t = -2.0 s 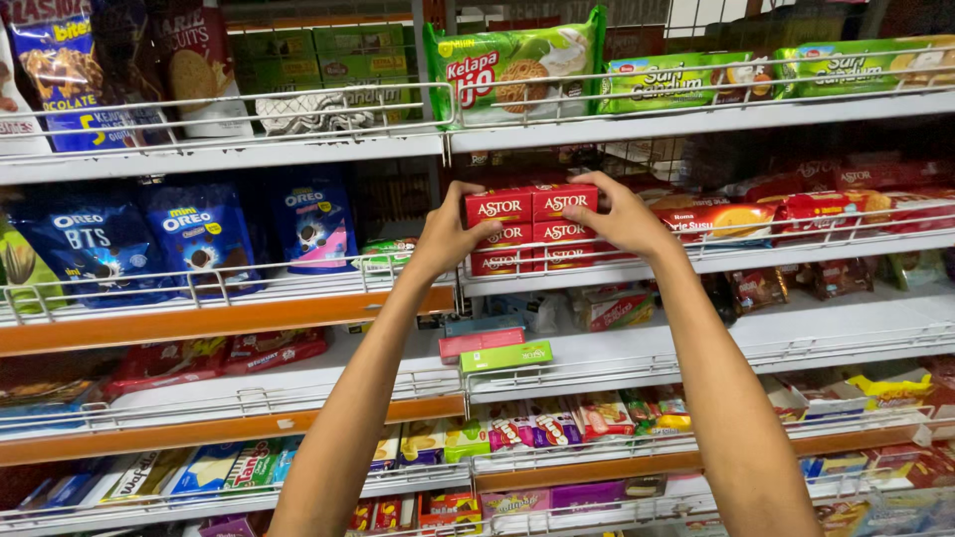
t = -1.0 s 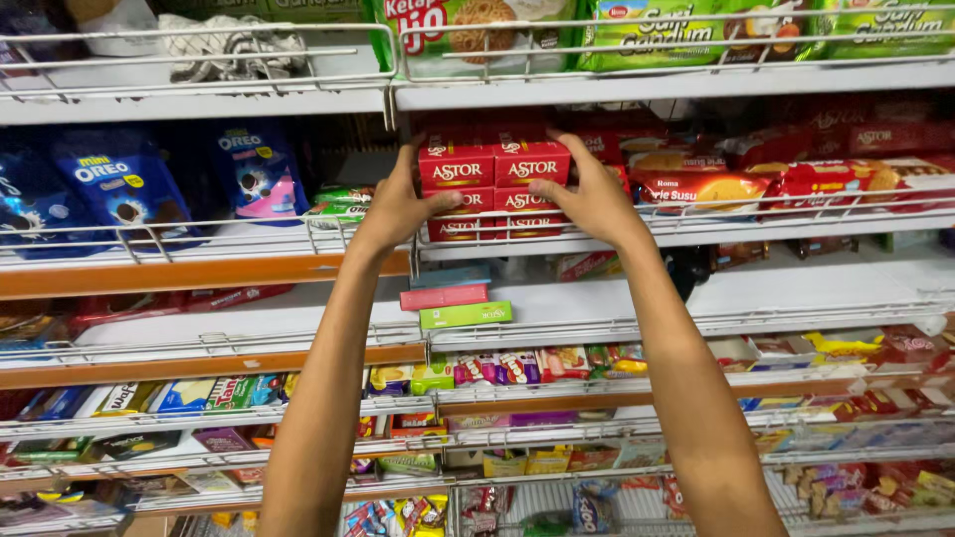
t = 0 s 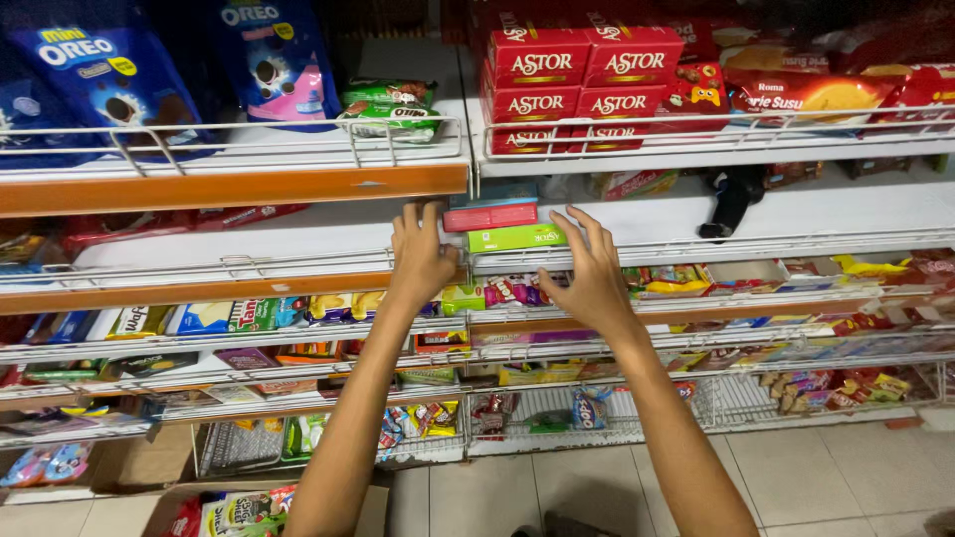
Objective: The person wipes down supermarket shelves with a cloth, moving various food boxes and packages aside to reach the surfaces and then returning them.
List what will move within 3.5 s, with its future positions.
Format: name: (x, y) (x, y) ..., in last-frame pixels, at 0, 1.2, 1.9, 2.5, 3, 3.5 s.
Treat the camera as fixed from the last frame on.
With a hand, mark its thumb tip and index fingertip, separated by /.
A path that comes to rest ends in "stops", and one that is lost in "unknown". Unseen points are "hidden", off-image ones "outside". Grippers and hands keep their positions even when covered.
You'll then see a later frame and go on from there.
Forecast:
green Astor box: (516, 237) (523, 253) (538, 270) (542, 252) (425, 264) (303, 236)
red Astor box: (489, 216) (504, 230) (539, 253) (552, 205) (410, 184) (280, 117)
light blue Astor box: (492, 198) (509, 204) (534, 210) (529, 172) (402, 156) (267, 84)
left hand: (446, 246)/(438, 208) (461, 246)/(468, 194) (491, 266)/(524, 205) (552, 289)/(484, 155) (419, 241)/(356, 162) (279, 189)/(219, 91)
right hand: (543, 273)/(556, 219) (551, 267)/(565, 227) (547, 272)/(561, 202) (528, 297)/(529, 244) (427, 256)/(458, 164) (312, 223)/(365, 102)

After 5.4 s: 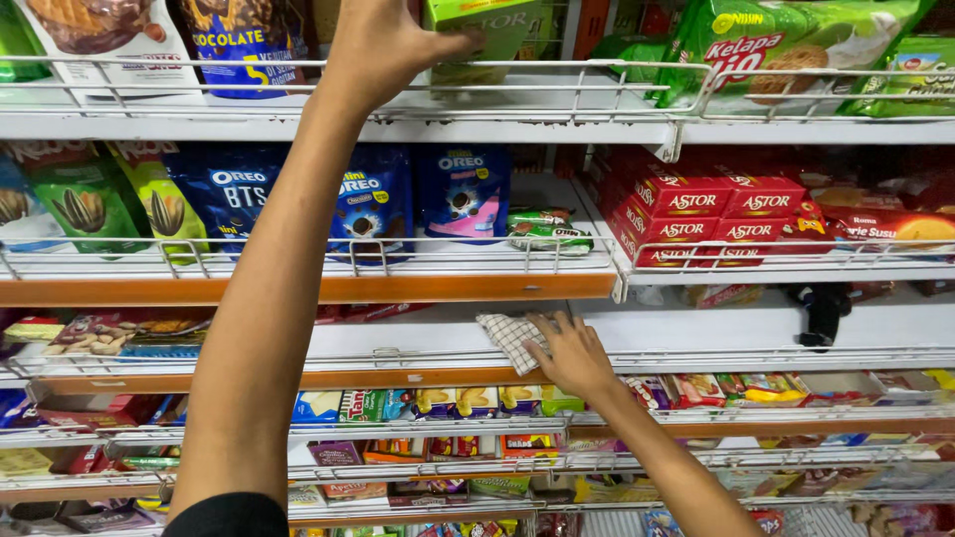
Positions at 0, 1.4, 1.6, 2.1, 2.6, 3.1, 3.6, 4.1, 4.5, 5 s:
green Astor box: (480, 37) (498, 24) (535, 27) (577, 24) (583, 25) (604, 29) (611, 25) (611, 25) (598, 24) (596, 29)
red Astor box: hidden outside (462, 16) (478, 19) (488, 17) (511, 22) (528, 22) (524, 20) (513, 20) (513, 24)
light blue Astor box: hidden hidden hidden hidden hidden (463, 20) (466, 17) (429, 17) stops
white checkered cloth: (515, 340) (540, 353) stops
left hand: (473, 39)/outside (488, 8)/outside outside outside outside (505, 5)/outside outside outside outside outside
right hand: (530, 339)/(528, 313) outside outside (600, 2)/outside outside (557, 4)/outside outside outside outside outside

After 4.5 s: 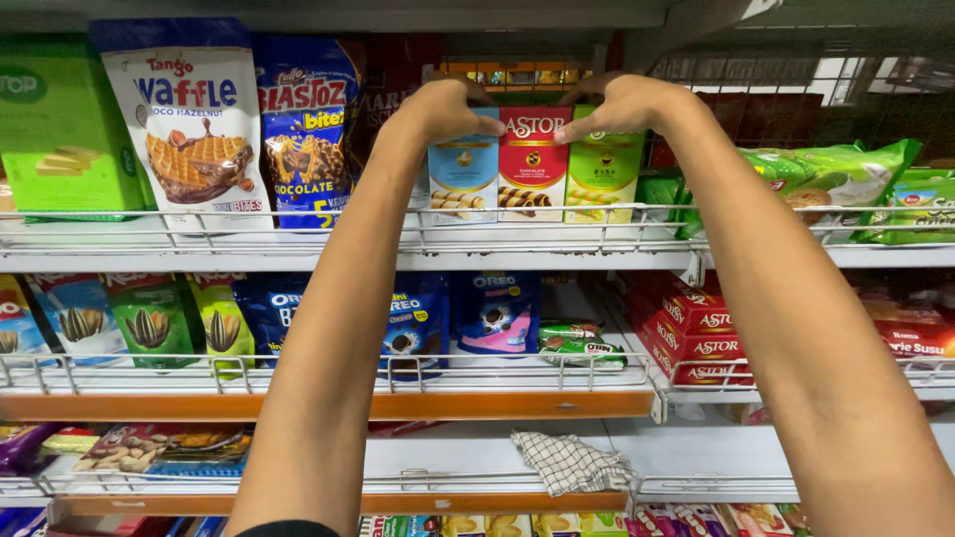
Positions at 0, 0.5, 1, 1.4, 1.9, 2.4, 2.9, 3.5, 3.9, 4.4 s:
green Astor box: (604, 166) (603, 169) (607, 166) (608, 166) (607, 165) (606, 166) (608, 165) (610, 217) stops
red Astor box: (533, 164) (532, 166) (534, 164) (535, 163) (536, 162) (535, 164) (536, 163) (547, 217) stops
light blue Astor box: (464, 166) (463, 168) (464, 165) (465, 165) (468, 163) (466, 165) (466, 165) (481, 215) stops
left hand: (499, 133)/(491, 103) (507, 132)/(496, 111) (507, 130)/(496, 106) (503, 130)/(499, 100) (503, 137)/(502, 100) (506, 127)/(498, 108) (508, 126)/(501, 98) (578, 360)/(585, 310) (500, 536)/(533, 506) outside/(582, 514)
right hand: (562, 142)/(569, 105) (567, 145)/(575, 109) (569, 140)/(578, 103) (572, 152)/(581, 97) (575, 147)/(584, 100) (571, 144)/(582, 103) (568, 137)/(586, 93) (626, 354)/(609, 300) outside outside

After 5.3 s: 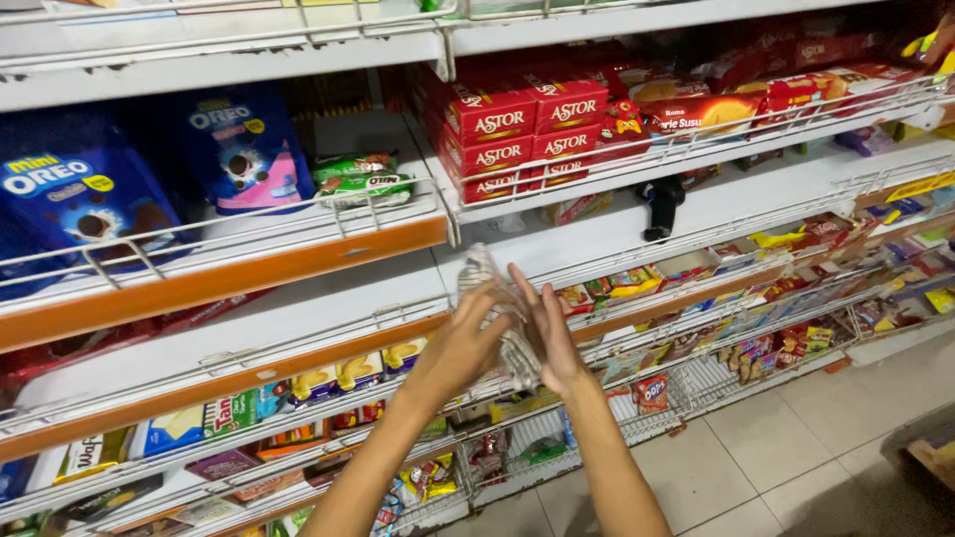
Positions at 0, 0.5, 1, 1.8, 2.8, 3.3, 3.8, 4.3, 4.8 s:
white checkered cloth: (500, 313) (634, 194) (601, 215) (605, 236) (610, 245) (614, 245) (635, 262) (686, 207) (643, 194)
red Good Time cookie box: (621, 110) (621, 110) (621, 110) (567, 69) (640, 115) (633, 116) stops
left hand: (505, 359)/(510, 318) (507, 221)/(502, 178) (559, 204)/(547, 182) (548, 217)/(571, 181) (556, 221)/(566, 195) (560, 217)/(559, 189) (573, 238)/(564, 215) (508, 242)/(503, 202) (495, 247)/(482, 199)
right hand: (536, 296)/(515, 285) (587, 214)/(631, 178) (574, 247)/(578, 195) (558, 94)/(565, 84) (639, 123)/(672, 64) (638, 131)/(672, 63) (650, 215)/(694, 149) (633, 231)/(675, 199) (594, 224)/(613, 184)

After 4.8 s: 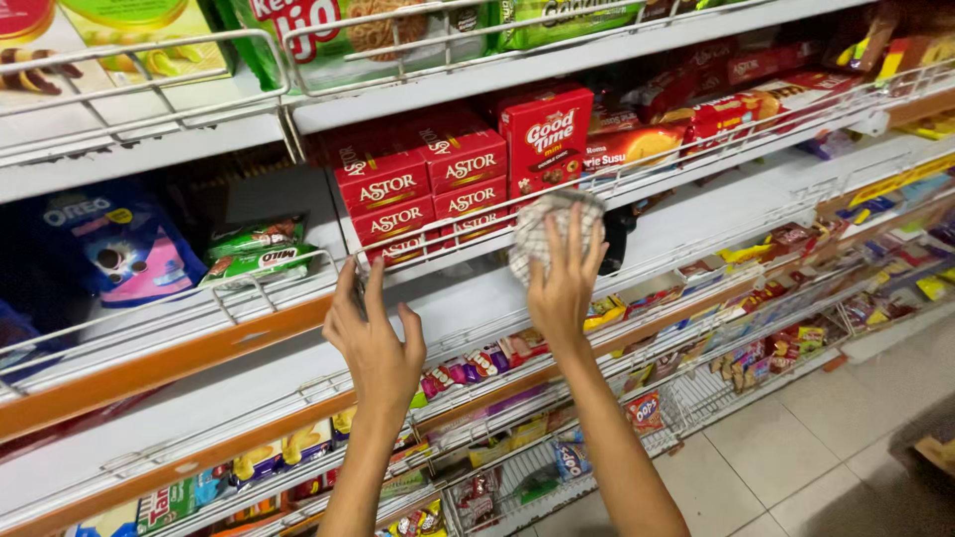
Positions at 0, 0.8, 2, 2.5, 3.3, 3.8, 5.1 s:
white checkered cloth: (555, 234) (558, 228) (809, 129) (813, 127) (817, 129) outside outside
left hand: (402, 306)/(376, 259) (511, 296)/(517, 267) (788, 132)/(803, 108) (777, 126)/(787, 110) (785, 140)/(786, 119) (894, 83)/(923, 34) outside
right hand: (524, 261)/(535, 219) (541, 242)/(566, 205) (775, 149)/(802, 117) (791, 151)/(826, 109) (788, 147)/(830, 110) (913, 53)/outside outside

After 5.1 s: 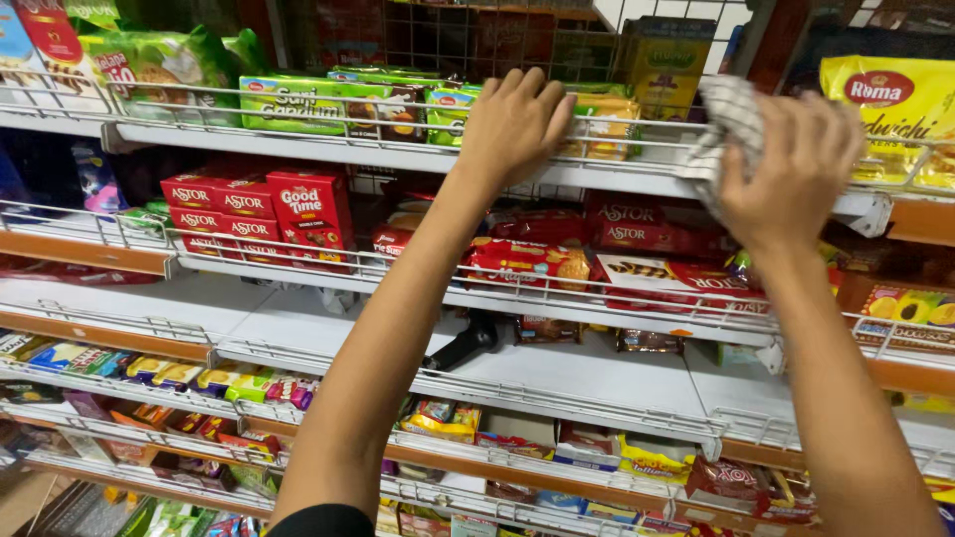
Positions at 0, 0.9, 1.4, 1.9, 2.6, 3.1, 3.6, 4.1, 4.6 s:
white checkered cloth: (739, 149) (604, 150) (779, 164) (708, 219) (619, 371) (657, 402) (659, 421) stops
brown and yellow cookie box: (779, 262) (779, 262) (779, 262) (779, 262) (779, 262) (779, 262) (772, 257) (793, 246) (819, 243)
brown and yellow cookie box: (904, 316) (904, 316) (904, 316) (904, 316) (904, 316) (904, 316) (869, 311) (860, 306) (872, 308)
left hand: (570, 101)/(555, 101) (546, 108)/(532, 104) (535, 97)/(525, 102) unknown
right hand: (746, 140)/(773, 109) (583, 173)/(604, 122) (721, 175)/(755, 127) (681, 246)/(694, 216) (640, 401)/(638, 373) (712, 425)/(711, 392) outside (947, 313)/outside outside

